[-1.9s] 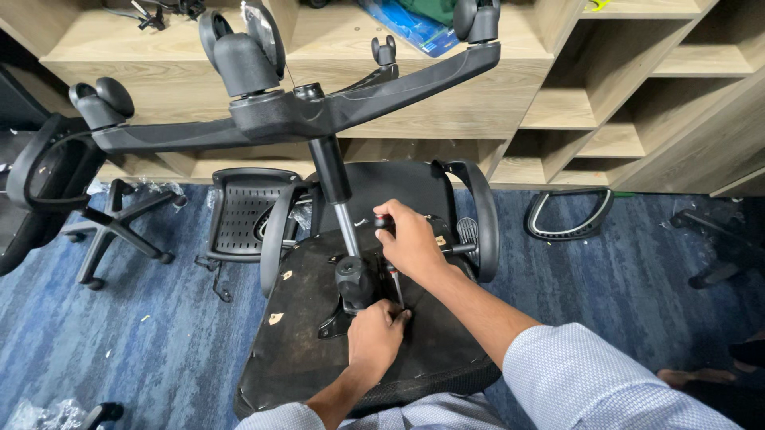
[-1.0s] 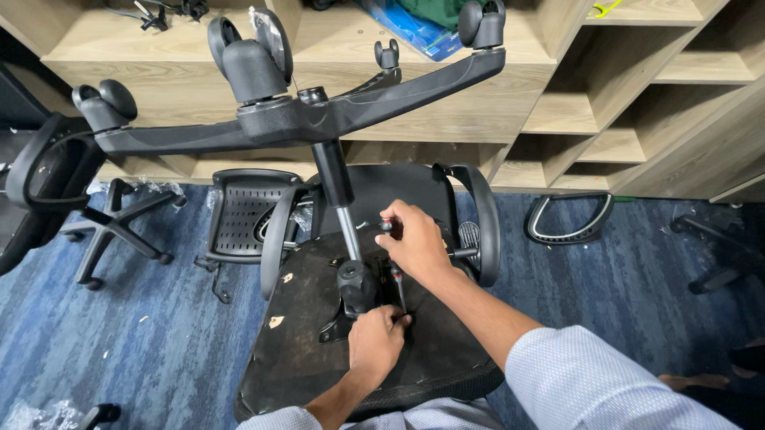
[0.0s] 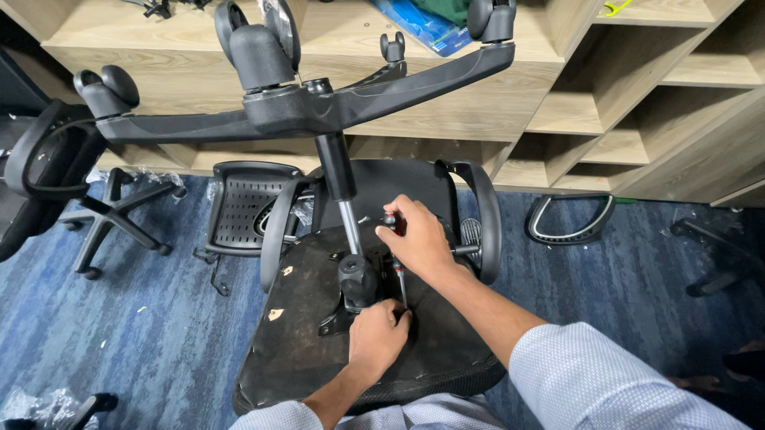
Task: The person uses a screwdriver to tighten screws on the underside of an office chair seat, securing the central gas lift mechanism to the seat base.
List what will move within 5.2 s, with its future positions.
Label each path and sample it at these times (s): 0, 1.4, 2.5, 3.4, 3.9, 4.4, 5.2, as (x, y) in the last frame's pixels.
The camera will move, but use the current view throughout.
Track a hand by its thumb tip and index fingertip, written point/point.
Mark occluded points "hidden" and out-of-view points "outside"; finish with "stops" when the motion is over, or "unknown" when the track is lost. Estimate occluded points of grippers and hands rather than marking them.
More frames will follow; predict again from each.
right hand: (381, 232)/(390, 213) (375, 236)/(386, 213) (393, 223)/(398, 206) (383, 236)/(379, 211) (377, 233)/(385, 211) (368, 243)/(370, 217) (372, 240)/(380, 214)

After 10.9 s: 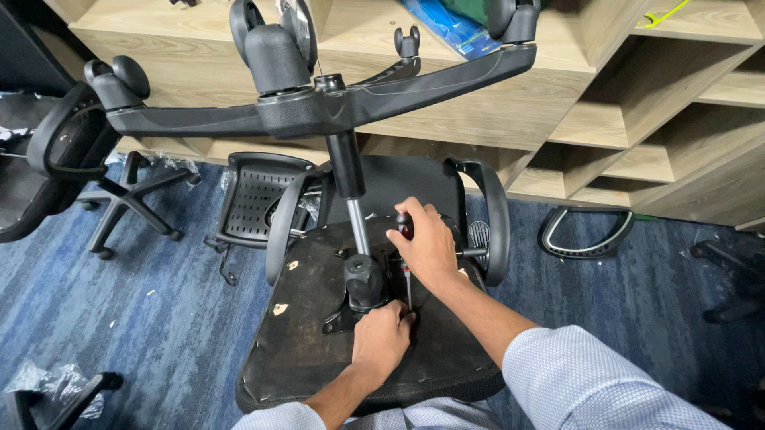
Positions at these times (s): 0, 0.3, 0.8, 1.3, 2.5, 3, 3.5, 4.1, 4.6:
right hand: (390, 233)/(401, 210) (390, 227)/(391, 208) (380, 233)/(389, 215) (387, 237)/(395, 213) (389, 232)/(390, 211) (401, 228)/(402, 208) (395, 231)/(402, 212) (398, 233)/(404, 209) (407, 229)/(409, 208)

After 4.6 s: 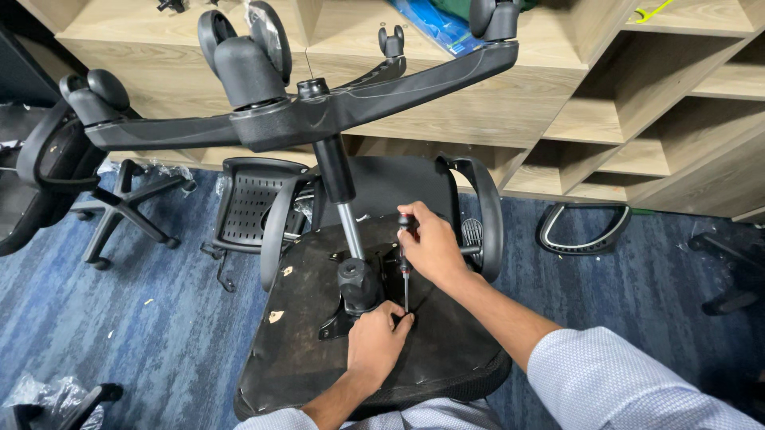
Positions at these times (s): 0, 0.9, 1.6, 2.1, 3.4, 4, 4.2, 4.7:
right hand: (402, 232)/(403, 210) (395, 235)/(398, 210) (382, 243)/(391, 212) (380, 241)/(380, 215) (384, 233)/(384, 213) (388, 233)/(398, 214) (391, 236)/(393, 211) (379, 246)/(384, 220)

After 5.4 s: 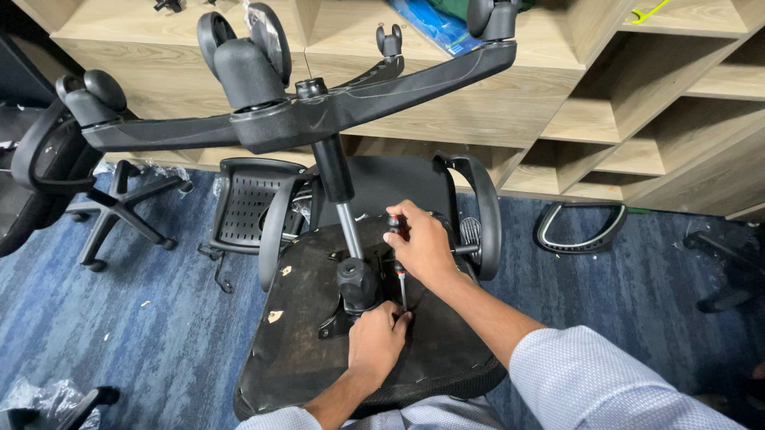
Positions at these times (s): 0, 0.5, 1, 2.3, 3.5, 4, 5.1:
left hand: (407, 314)/(400, 322) (408, 314)/(400, 318) (407, 315)/(402, 318) (409, 314)/(399, 318) (408, 312)/(402, 317) (407, 313)/(402, 315) (340, 321)/(344, 301)
right hand: (387, 237)/(391, 213) (392, 235)/(392, 211) (384, 241)/(386, 214) (405, 234)/(405, 207) (376, 244)/(383, 215) (378, 239)/(384, 213) (382, 248)/(382, 213)

